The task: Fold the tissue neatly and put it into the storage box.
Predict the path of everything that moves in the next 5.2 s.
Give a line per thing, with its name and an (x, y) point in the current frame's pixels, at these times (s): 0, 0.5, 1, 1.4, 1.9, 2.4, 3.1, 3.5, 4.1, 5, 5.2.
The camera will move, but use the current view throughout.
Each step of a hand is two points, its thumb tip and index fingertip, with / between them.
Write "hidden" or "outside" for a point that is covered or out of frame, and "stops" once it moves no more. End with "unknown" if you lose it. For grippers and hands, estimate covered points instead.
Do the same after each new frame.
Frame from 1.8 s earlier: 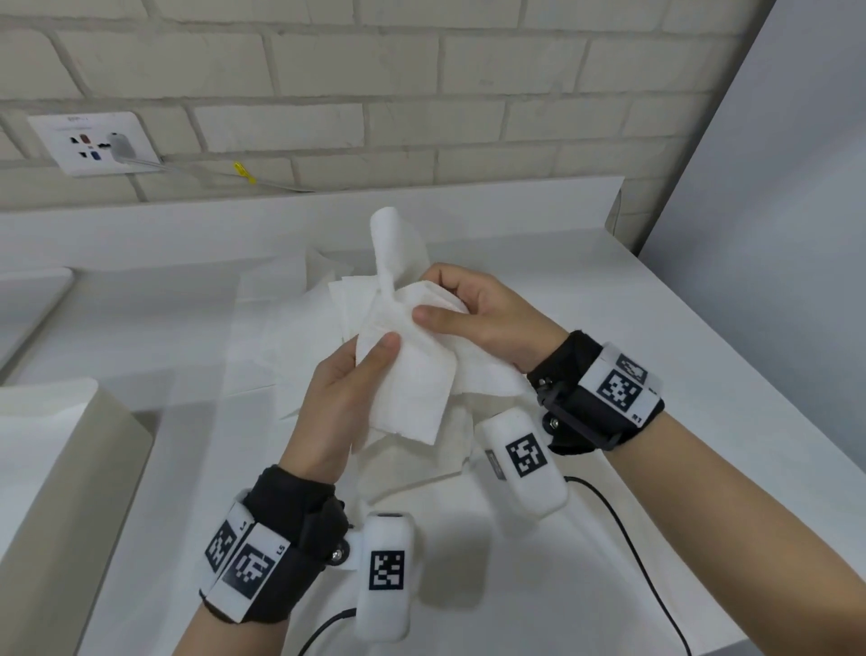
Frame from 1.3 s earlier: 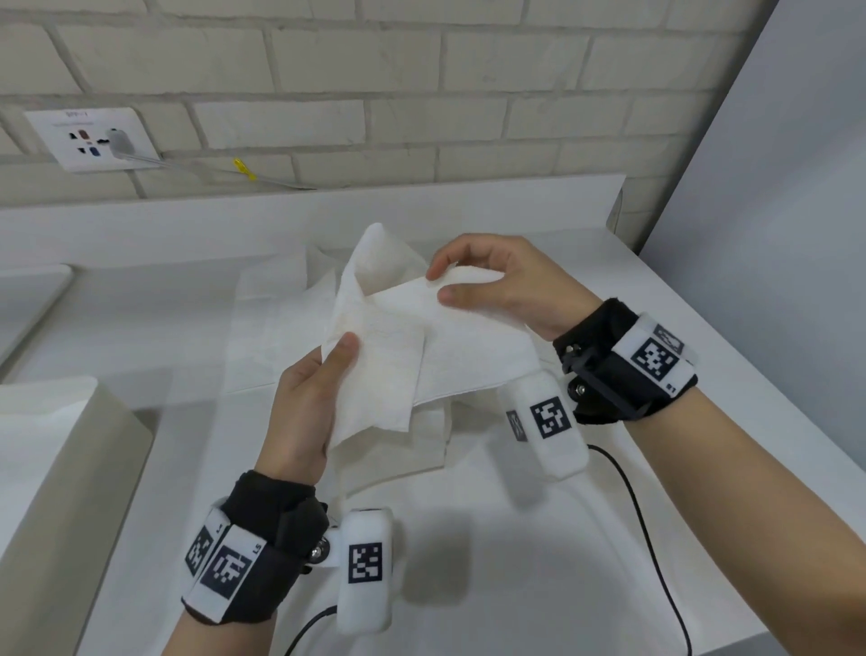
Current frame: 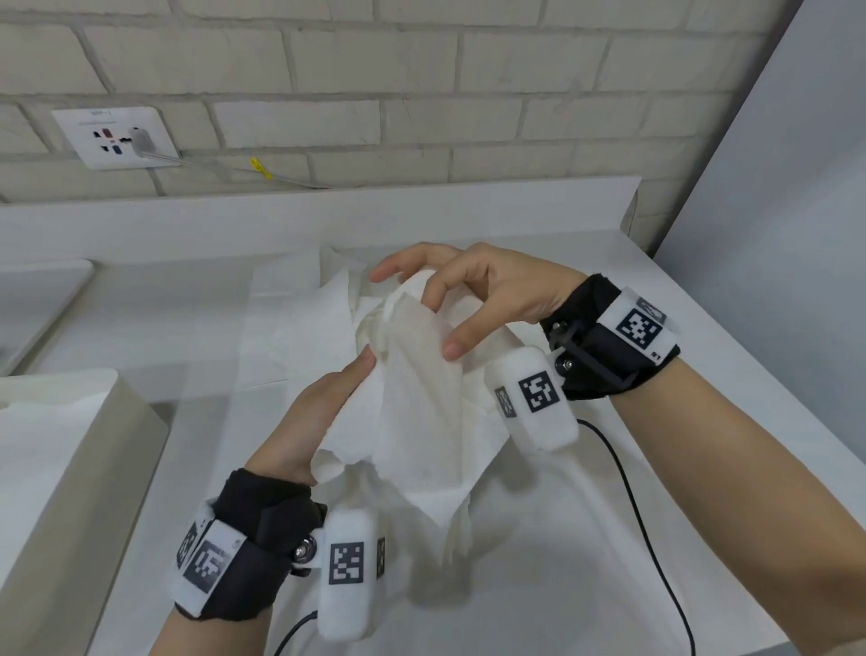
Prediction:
stack of white tissues: (413, 399) (396, 406) (396, 412) (384, 360) (384, 363) (385, 377) (335, 372) (385, 376) (357, 379) (378, 383) (359, 360)
right hand: (433, 359)/(420, 337) (407, 344)/(407, 334) (405, 361)/(421, 356) (431, 313)/(454, 306) (424, 326)/(446, 321) (413, 344)/(436, 341) (437, 281)/(438, 260) (398, 306)/(392, 282) (390, 318)/(368, 299) (349, 311)/(368, 291) (357, 282)/(396, 240)

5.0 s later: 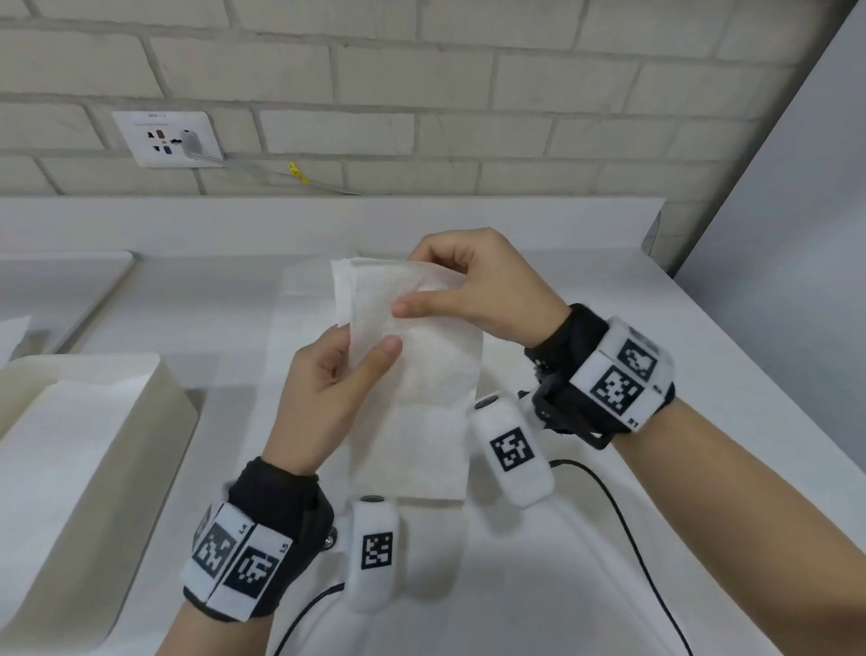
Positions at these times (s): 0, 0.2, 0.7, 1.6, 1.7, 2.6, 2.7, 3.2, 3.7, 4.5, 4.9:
stack of white tissues: (411, 379) (391, 358) (364, 374) (298, 357) (303, 363) (290, 334) (296, 338) (310, 367) (311, 407) (309, 414) (331, 398)
left hand: (396, 337)/(407, 347) (365, 327)/(378, 325) (343, 371)/(275, 284) (272, 375)/(247, 333) (284, 387)/(253, 342) (278, 369)/(260, 348) (275, 377)/(252, 348) (240, 360)/(188, 323) (274, 418)/(275, 385) (275, 420)/(278, 393) (271, 390)/(226, 379)
right hand: (387, 309)/(407, 291) (394, 283)/(432, 246) (385, 349)/(381, 315) (324, 345)/(333, 330) (324, 366)/(331, 352) (321, 357)/(325, 338) (324, 364)/(336, 332) (338, 352)/(334, 341) (364, 363)/(346, 360) (362, 376)/(341, 366) (341, 368)/(336, 357)

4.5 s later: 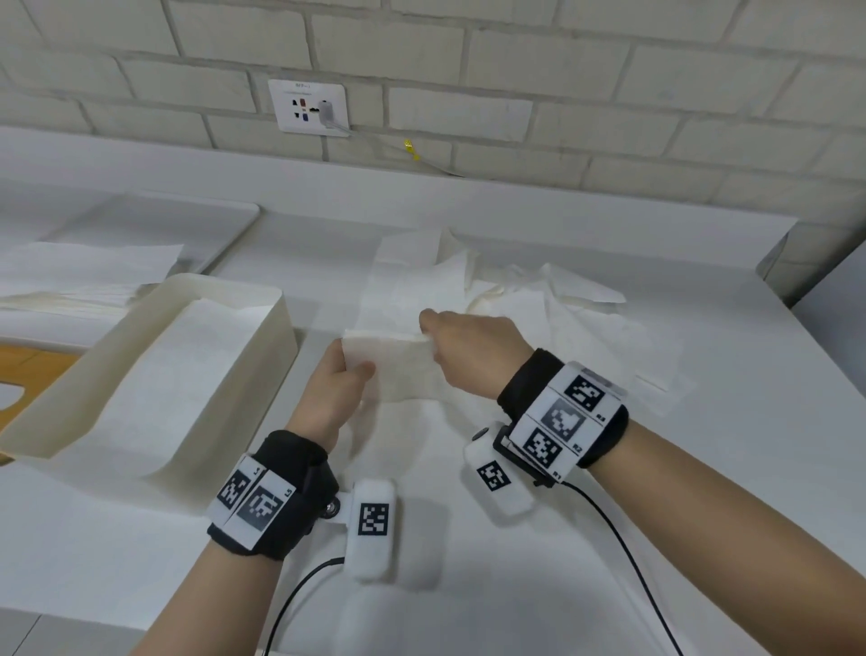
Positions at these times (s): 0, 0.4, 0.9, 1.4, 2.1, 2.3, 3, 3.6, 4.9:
stack of white tissues: (395, 365) (419, 354) (349, 354) (193, 354) (189, 367) (182, 371) (183, 360) stops
stack of white tissues: hidden hidden hidden hidden hidden hidden hidden (519, 363) (585, 314)
left hand: (364, 365)/(368, 344) (370, 335)/(330, 321) (337, 388)/(312, 288) (121, 406)/(135, 362) (203, 411)/(208, 378) (196, 414)/(221, 374) (381, 348)/(391, 346) (504, 391)/(505, 364) (546, 306)/(548, 287)
right hand: (450, 339)/(431, 327) (434, 328)/(428, 318) (393, 273)/(383, 227) (273, 276)/(237, 278) (220, 333)/(192, 343) (234, 335)/(194, 344) (450, 350)/(460, 351) (551, 380)/(537, 387) (605, 278)/(604, 268)

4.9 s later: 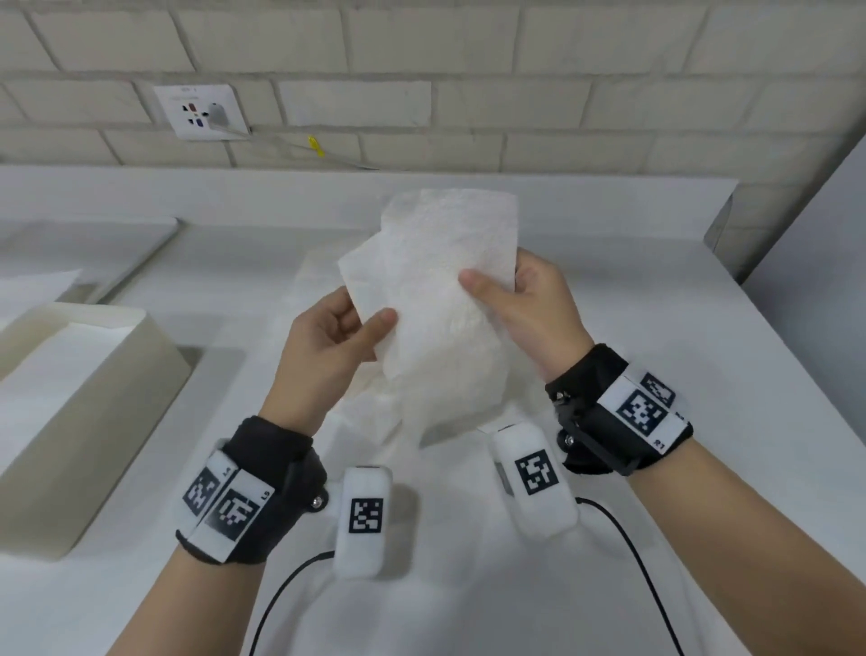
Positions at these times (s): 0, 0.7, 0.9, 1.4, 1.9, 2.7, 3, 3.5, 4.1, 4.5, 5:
stack of white tissues: (440, 314) (368, 303) (401, 300) (403, 332) (408, 317) (406, 294) (402, 341) (414, 370) (352, 368) (361, 374) (352, 377)
left hand: (394, 309)/(395, 287) (305, 309)/(299, 276) (328, 302)/(306, 255) (429, 338)/(402, 276) (309, 288)/(338, 294) (286, 312)/(304, 299) (340, 313)/(365, 332) (354, 297)/(420, 292) (322, 336)/(336, 315) (324, 341)/(316, 306) (306, 350)/(320, 312)
right hand: (460, 272)/(455, 260) (527, 277)/(508, 250) (464, 255)/(440, 270) (413, 261)/(392, 305) (455, 267)/(488, 306) (440, 257)/(470, 120) (422, 250)/(419, 253) (444, 286)/(462, 308) (466, 427)/(472, 369) (491, 380)/(464, 359) (480, 319)/(486, 331)

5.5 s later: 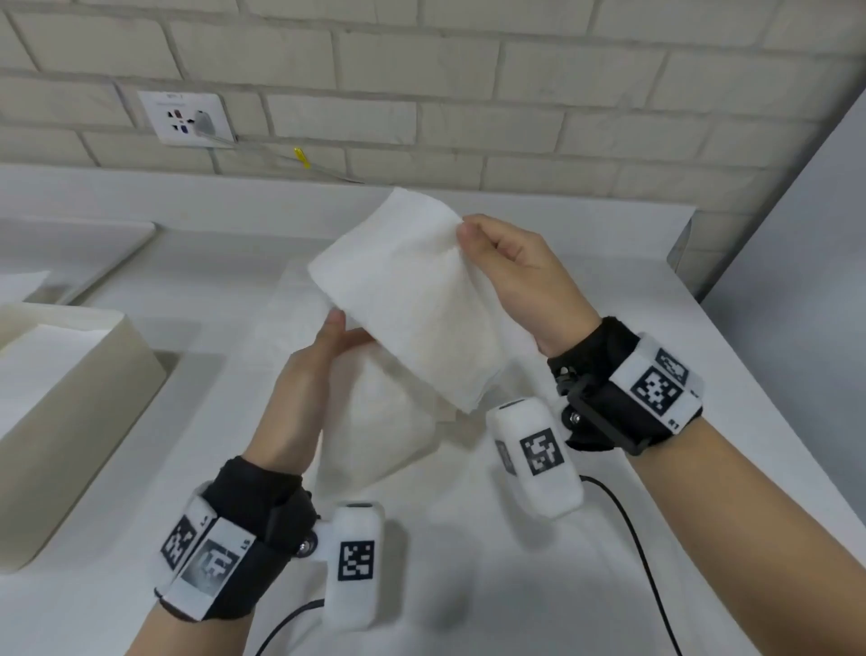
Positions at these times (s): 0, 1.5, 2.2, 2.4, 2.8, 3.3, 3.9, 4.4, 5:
stack of white tissues: (386, 392) (398, 373) (385, 382) (366, 380) (363, 380) (339, 356) (362, 362) (319, 357) (215, 359)
left hand: (348, 307)/(397, 343) (378, 348)/(364, 309) (356, 361)/(348, 325) (344, 361)/(329, 328) (340, 356)/(283, 282) (324, 329)/(350, 305) (330, 330)/(360, 319) (313, 386)/(283, 336) (205, 392)/(185, 349)
right hand: (460, 229)/(435, 256) (420, 343)/(432, 282) (503, 316)/(510, 276) (515, 309)/(507, 293) (512, 231)/(513, 237) (463, 199)/(452, 182) (391, 291)/(396, 304) (347, 333)/(353, 310) (246, 361)/(254, 339)

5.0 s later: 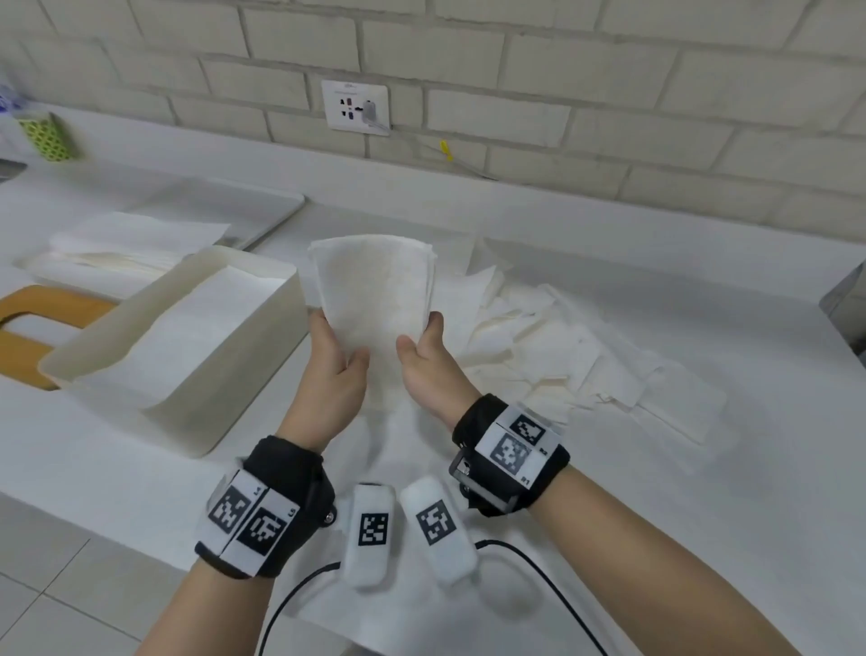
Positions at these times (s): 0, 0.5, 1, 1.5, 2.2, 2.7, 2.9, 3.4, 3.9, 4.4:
stack of white tissues: (376, 318) (366, 288) (387, 344) (369, 361) (366, 359) (364, 320) (341, 314) (214, 298) (194, 319) (203, 321)
left hand: (363, 345)/(355, 305) (344, 315)/(335, 292) (333, 299)/(309, 263) (344, 362)/(347, 337) (337, 361)/(342, 338) (379, 354)/(359, 307) (330, 376)/(335, 281) (139, 338)/(153, 311) (151, 351)/(143, 373) (183, 365)/(183, 355)
right hand: (404, 324)/(408, 307) (394, 318)/(404, 303) (420, 331)/(413, 324) (438, 344)/(420, 344) (417, 352)/(407, 339) (394, 296)/(391, 292) (388, 273)/(380, 244) (286, 249)/(273, 233) (277, 280)/(271, 296) (256, 290)/(254, 305)

